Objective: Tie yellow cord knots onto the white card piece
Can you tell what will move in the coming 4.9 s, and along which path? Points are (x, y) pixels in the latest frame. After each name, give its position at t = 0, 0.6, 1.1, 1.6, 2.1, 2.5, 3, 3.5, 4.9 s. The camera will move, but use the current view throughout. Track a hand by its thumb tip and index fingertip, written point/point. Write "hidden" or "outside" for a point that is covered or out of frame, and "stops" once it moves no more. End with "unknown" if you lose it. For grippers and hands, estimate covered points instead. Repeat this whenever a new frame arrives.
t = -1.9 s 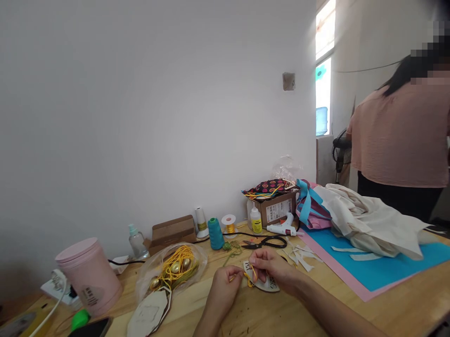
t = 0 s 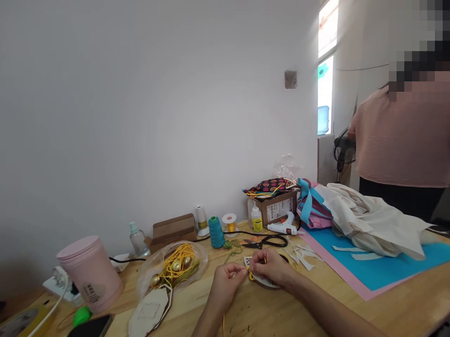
yellow cord: (250, 274) (247, 275) (247, 271) (247, 272) (248, 273) (247, 275) (247, 275) (248, 273) (266, 255)
left hand: (247, 268)/(248, 273) (247, 267)/(247, 271) (245, 266)/(246, 266) (245, 265)/(248, 264) unknown
right hand: (251, 267)/(251, 270) (248, 265)/(249, 270) (248, 260)/(249, 266) (248, 260)/(249, 265) (248, 261)/(248, 265) (249, 264)/(249, 266) (249, 263)/(250, 267) (250, 260)/(250, 265) (321, 210)/(321, 222)

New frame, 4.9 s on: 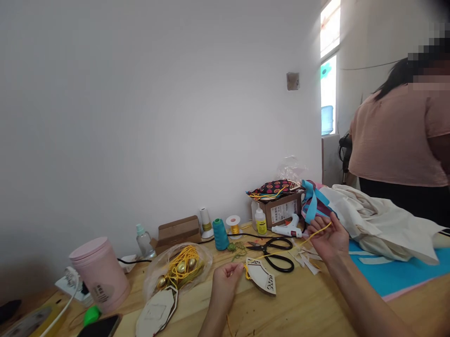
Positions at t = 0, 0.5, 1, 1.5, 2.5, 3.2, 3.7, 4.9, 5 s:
white fan-shaped card piece: (261, 276) (250, 268) (258, 279) (263, 285) (257, 282) (260, 280) (253, 268) (251, 263) (251, 264)
yellow cord: (271, 257) (248, 269) (249, 275) (250, 280) (246, 276) (248, 271) stops
right hand: (326, 212)/(326, 224) (251, 274)/(246, 267) (250, 265)/(253, 277) (253, 260)/(254, 272) (257, 261)/(253, 265) (248, 268)/(243, 262) (249, 273)/(246, 271) (252, 272)/(251, 274) (253, 273)/(251, 274)

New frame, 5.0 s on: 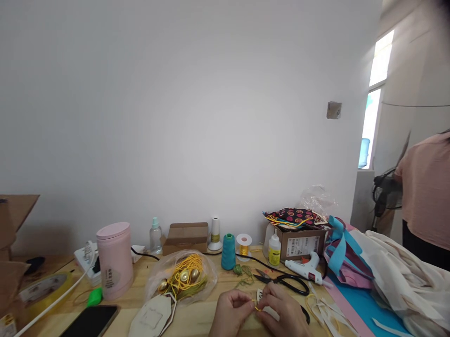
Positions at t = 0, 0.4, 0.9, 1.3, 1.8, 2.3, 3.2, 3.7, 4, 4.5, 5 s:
white fan-shaped card piece: (261, 298) (261, 297) (272, 319) (274, 319) (265, 309) (268, 323) (270, 320) (271, 316) (270, 318) (270, 325) (269, 325)
yellow cord: (256, 306) (258, 308) (257, 311) (259, 315) (257, 302) (257, 309) stops
right hand: (262, 310)/(259, 310) (260, 301)/(258, 309) (273, 291)/(273, 300) (392, 252)/(378, 284) (260, 305)/(262, 315) (257, 297)/(259, 316) (264, 286)/(263, 301) (269, 280)/(266, 289) (268, 283)/(264, 286) (260, 303)/(256, 306) (262, 301)/(260, 307)

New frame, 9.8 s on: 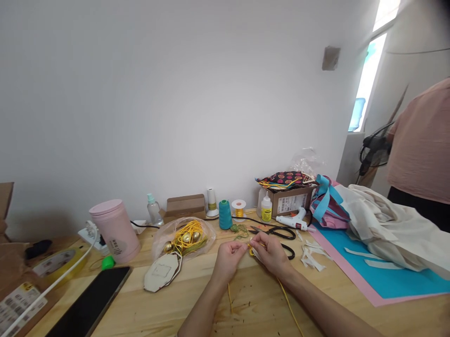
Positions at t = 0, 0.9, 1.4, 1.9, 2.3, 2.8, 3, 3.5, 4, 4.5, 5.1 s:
white fan-shaped card piece: (257, 253) (261, 260) (261, 260) (258, 255) (257, 253) (259, 255) (258, 254) (259, 254) (261, 253) (256, 248) (253, 240)
left hand: (249, 244)/(252, 247) (253, 250)/(252, 249) (251, 247)/(255, 247) (252, 246)/(253, 250) (250, 247)/(251, 248) (253, 251)/(254, 249) (254, 252)/(256, 251) (253, 246)/(256, 250) (254, 244)/(254, 251) (248, 240)/(247, 246) (249, 240)/(248, 245)

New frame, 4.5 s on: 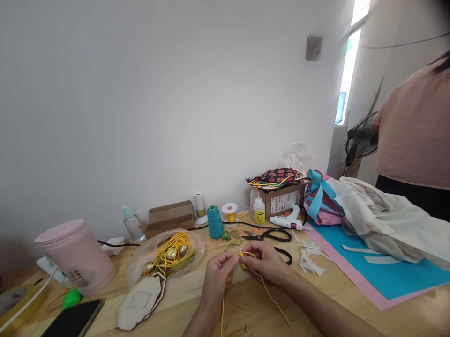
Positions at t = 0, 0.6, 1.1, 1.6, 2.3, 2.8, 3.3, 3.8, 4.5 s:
white fan-shaped card piece: (249, 261) (246, 252) (244, 254) (248, 261) (254, 269) stops

